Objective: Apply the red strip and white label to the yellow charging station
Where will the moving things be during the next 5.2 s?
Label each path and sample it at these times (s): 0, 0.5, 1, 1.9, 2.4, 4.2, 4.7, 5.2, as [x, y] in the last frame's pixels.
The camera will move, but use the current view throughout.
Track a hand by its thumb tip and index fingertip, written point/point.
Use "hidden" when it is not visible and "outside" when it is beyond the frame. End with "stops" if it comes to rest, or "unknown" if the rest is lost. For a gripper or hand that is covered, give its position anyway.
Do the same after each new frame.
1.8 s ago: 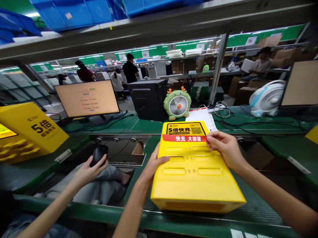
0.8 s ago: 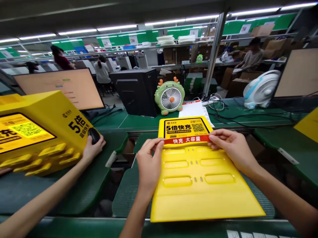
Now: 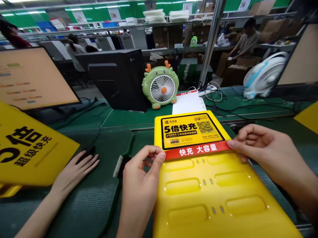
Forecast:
red strip with white text: [197, 150] [197, 151] [195, 152] [195, 152] [196, 152] [221, 139] [242, 138] [207, 153]
left hand: [164, 152]/[161, 157] [164, 155]/[154, 150] [164, 155]/[154, 152] [164, 154]/[154, 152] [164, 154]/[154, 150] [196, 130]/[195, 137] [213, 124]/[220, 140] [167, 156]/[171, 158]
right hand: [225, 148]/[238, 142] [223, 145]/[235, 146] [223, 144]/[238, 148] [222, 147]/[236, 148] [222, 145]/[235, 148] [232, 141]/[220, 133] [245, 143]/[238, 139] unknown

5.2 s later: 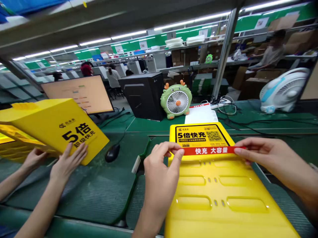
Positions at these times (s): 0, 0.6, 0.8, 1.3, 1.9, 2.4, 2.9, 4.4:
left hand: [179, 150]/[181, 152] [177, 155]/[180, 155] [179, 154]/[180, 156] [180, 154]/[179, 154] [178, 154]/[178, 154] [179, 154]/[178, 153] [179, 153]/[177, 151] [178, 153]/[174, 153]

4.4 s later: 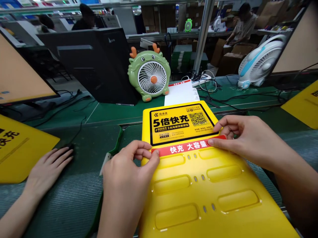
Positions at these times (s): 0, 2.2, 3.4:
yellow charging station: [199, 173] [176, 134] outside
left hand: [153, 151]/[148, 152] [149, 115]/[155, 109] [130, 33]/[142, 44]
right hand: [210, 141]/[217, 136] [240, 103]/[246, 109] unknown

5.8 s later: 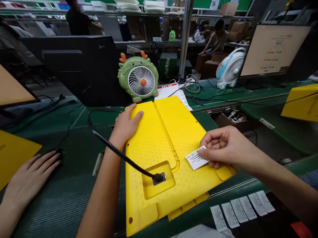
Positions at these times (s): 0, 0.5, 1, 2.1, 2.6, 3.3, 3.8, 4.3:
right hand: [197, 165]/[204, 154] [198, 164]/[204, 156] [198, 166]/[206, 159] [196, 166]/[205, 160] [202, 163]/[204, 160] [205, 154]/[208, 156] [205, 154]/[209, 156] [208, 155]/[211, 154]

